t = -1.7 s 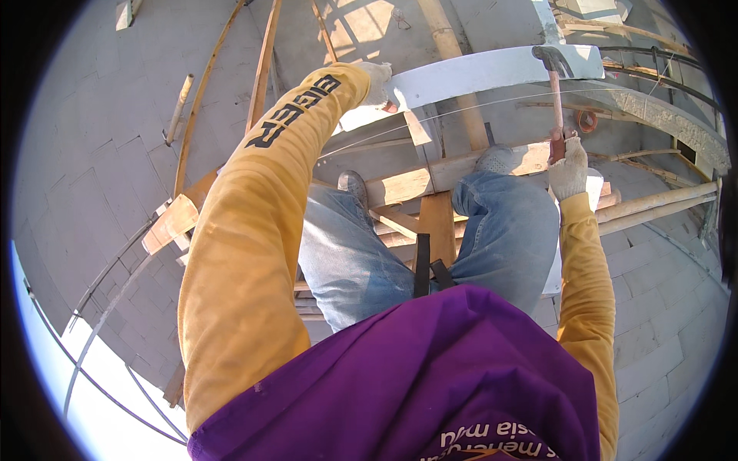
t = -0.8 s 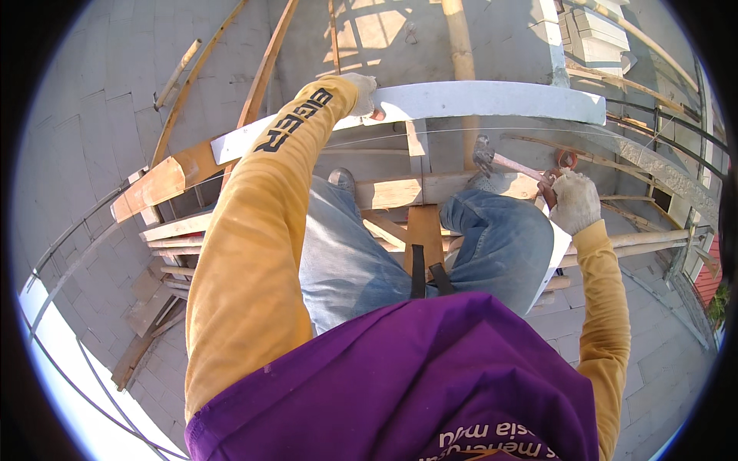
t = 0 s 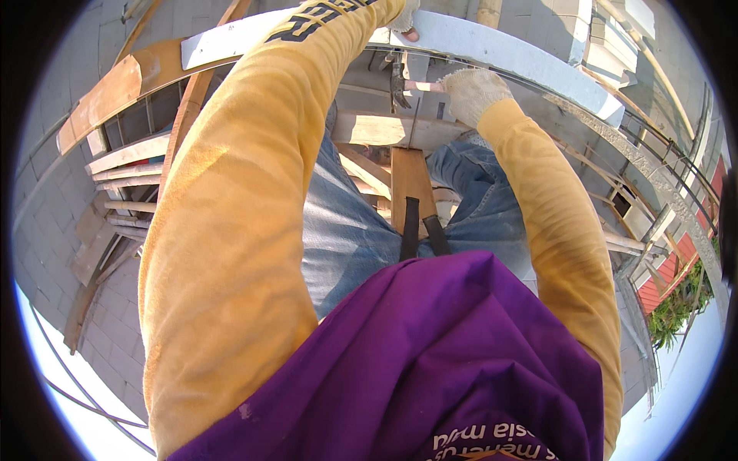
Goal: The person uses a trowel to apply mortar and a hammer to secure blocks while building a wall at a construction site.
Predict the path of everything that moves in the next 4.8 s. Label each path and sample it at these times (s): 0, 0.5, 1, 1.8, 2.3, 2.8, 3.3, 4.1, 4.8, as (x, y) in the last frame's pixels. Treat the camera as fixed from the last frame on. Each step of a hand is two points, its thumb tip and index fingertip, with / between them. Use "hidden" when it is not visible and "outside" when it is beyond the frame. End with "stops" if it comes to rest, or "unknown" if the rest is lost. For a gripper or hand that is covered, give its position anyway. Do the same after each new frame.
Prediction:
claw hammer with pink handle: (424, 86) (434, 93) (453, 71) (408, 112) (401, 70) (542, 197) (620, 60) (621, 82) (591, 51)
left hand: (419, 42)/(404, 18) (399, 36)/(390, 12) (390, 30)/(381, 8) (373, 29)/(383, 2) (370, 31)/(379, 5) (384, 41)/(395, 8) (387, 35)/(403, 12) (385, 33)/(398, 12) (381, 42)/(395, 11)
right hand: (462, 100)/(457, 90) (458, 132)/(461, 129) (454, 108)/(455, 115) (397, 109)/(387, 109) (392, 68)/(380, 63) (562, 272)/(542, 242) (617, 75)/(624, 68) (614, 73)/(616, 63) (620, 82)/(619, 66)

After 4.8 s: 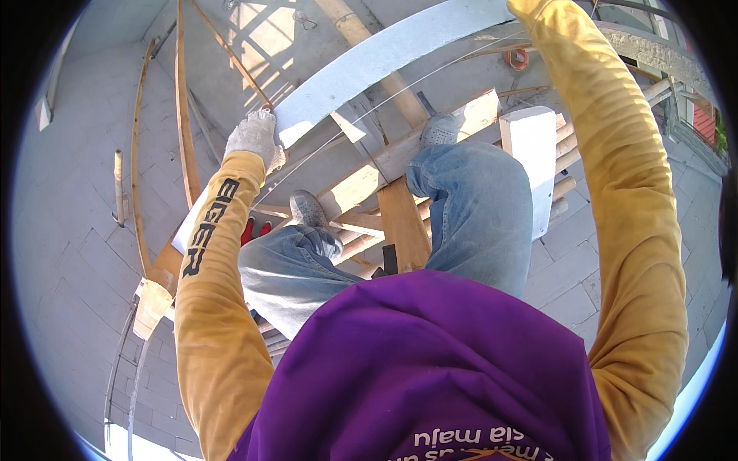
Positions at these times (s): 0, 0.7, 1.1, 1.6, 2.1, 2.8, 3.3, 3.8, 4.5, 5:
claw hammer with pink handle: (374, 2) (285, 59) (308, 92) (301, 35) (300, 63) (280, 55) (330, 70) (489, 252) (478, 230) (480, 222)
left hand: (277, 154)/(264, 122) (274, 129)/(259, 129) (280, 135)/(262, 136) (283, 137)/(269, 128) (273, 131)/(272, 134) (267, 131)/(269, 135) (261, 127)/(254, 126) (183, 241)/(180, 217) (318, 334)/(306, 335) (316, 329)/(315, 327)
right hand: outside (394, 87)/(386, 73) (393, 91)/(385, 80) (344, 19)/(350, 18) (322, 46)/(326, 47) (288, 57)/(293, 42) (419, 191)/(420, 134) (501, 307)/(507, 287) (483, 259)/(487, 255) (483, 249)/(486, 248)

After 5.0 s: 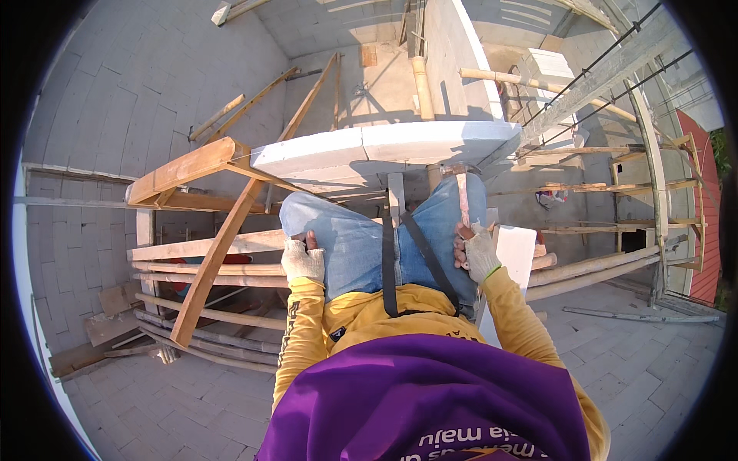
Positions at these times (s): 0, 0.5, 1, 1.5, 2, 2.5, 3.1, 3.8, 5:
left hand: (312, 232)/(309, 237) (336, 229)/(319, 237) (331, 231)/(318, 241) (331, 228)/(319, 238) (327, 227)/(313, 241) (327, 226)/(314, 239) (334, 223)/(325, 229) (332, 223)/(326, 230) (331, 221)/(316, 235)
right hand: (460, 223)/(462, 233) (466, 224)/(464, 233) (464, 222)/(463, 229) (469, 226)/(467, 233) (464, 227)/(464, 235) (467, 227)/(466, 236) (476, 219)/(475, 226) (475, 219)/(475, 225) (468, 229)/(469, 239)

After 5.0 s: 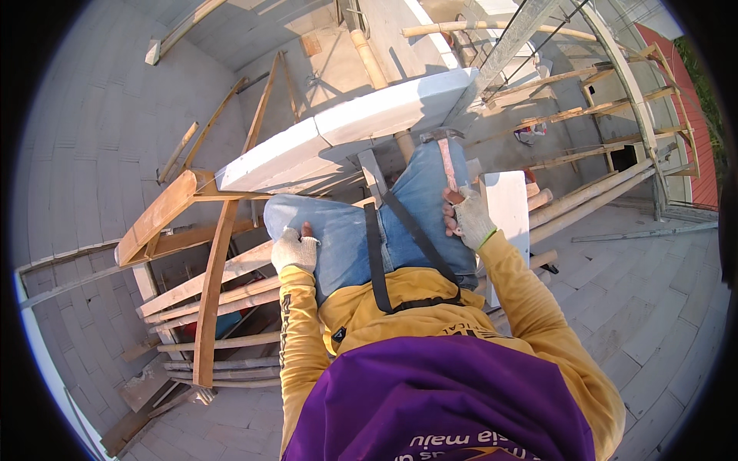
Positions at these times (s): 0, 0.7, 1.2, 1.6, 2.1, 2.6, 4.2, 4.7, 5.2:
claw hammer with pink handle: (447, 165) (449, 164) (448, 164) (451, 160) (529, 245) (509, 261) (528, 293) (531, 260) (507, 191)
left hand: (306, 223)/(297, 242) (308, 221)/(297, 237) (312, 219)/(303, 231) (307, 220)/(297, 234) (308, 209)/(292, 223) (310, 204)/(293, 216) (333, 168)/(320, 185) (335, 174)/(324, 186) (330, 180)/(324, 191)
right hand: (446, 189)/(451, 199) (446, 189)/(450, 198) (451, 186)/(451, 195) (457, 185)/(456, 196) (521, 268)/(521, 273) (504, 279)/(504, 280) (504, 311)/(510, 311) (517, 276)/(515, 287) (496, 208)/(496, 225)

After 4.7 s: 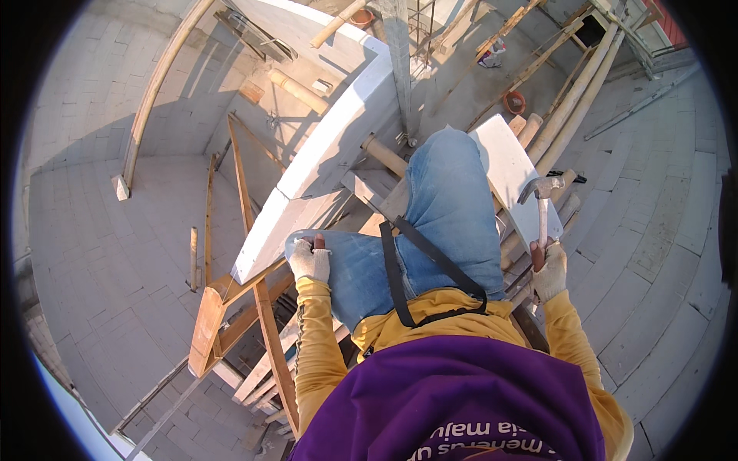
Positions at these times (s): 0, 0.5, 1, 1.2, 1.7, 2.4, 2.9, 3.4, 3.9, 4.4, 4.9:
claw hammer with pink handle: (543, 219) (482, 172) (469, 169) (470, 170) (467, 167) (523, 354) (518, 367) hidden hidden hidden hidden
left hand: (319, 234)/(317, 247) (318, 241)/(320, 251) (322, 240)/(322, 248) (325, 240)/(327, 248) (318, 218)/(319, 228) (319, 186)/(317, 197) (318, 200)/(315, 206) (306, 220)/(305, 229) (287, 236)/(291, 246) (271, 231)/(272, 236) (338, 204)/(337, 214)
right hand: (534, 244)/(538, 252) (477, 198)/(487, 211) (463, 194)/(475, 208) (464, 194)/(477, 207) (462, 192)/(472, 202) (510, 356)/(502, 357) (504, 364)/(500, 360) (502, 349)/(493, 353) (526, 290)/(526, 297) (528, 273)/(529, 279) (532, 242)/(537, 243)

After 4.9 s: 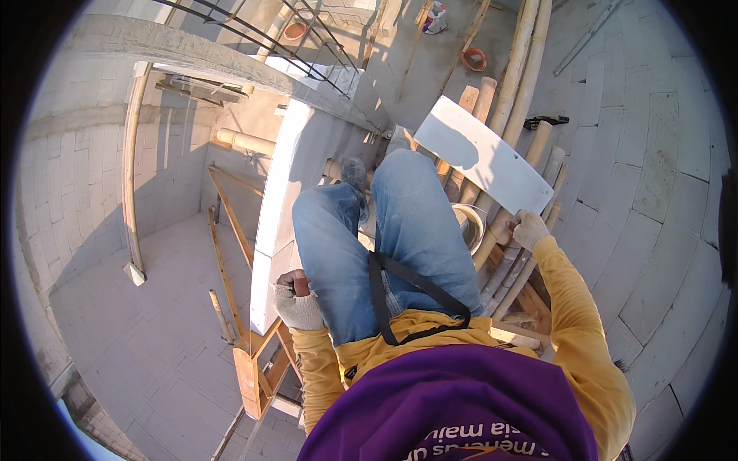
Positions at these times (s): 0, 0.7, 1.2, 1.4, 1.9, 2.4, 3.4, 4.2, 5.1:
white lightweight concrete block: (484, 156) (469, 155) (473, 163) (471, 161) (463, 167) (446, 178) (464, 143) (453, 96) (250, 166)
left hand: (297, 270)/(302, 276) (301, 250)/(299, 267) (289, 263)/(292, 278) (291, 263)/(295, 279) (295, 255)/(296, 271) (306, 242)/(306, 254) (291, 273)/(294, 282) (342, 239)/(351, 243) (299, 209)/(316, 153)
right hand: (514, 225)/(520, 223) (472, 141)/(485, 123) (473, 142)/(479, 125) (473, 144)/(480, 128) (465, 156)/(476, 136) (471, 196)/(471, 166) (497, 191)/(499, 157) (524, 162)/(511, 86) (310, 214)/(186, 170)

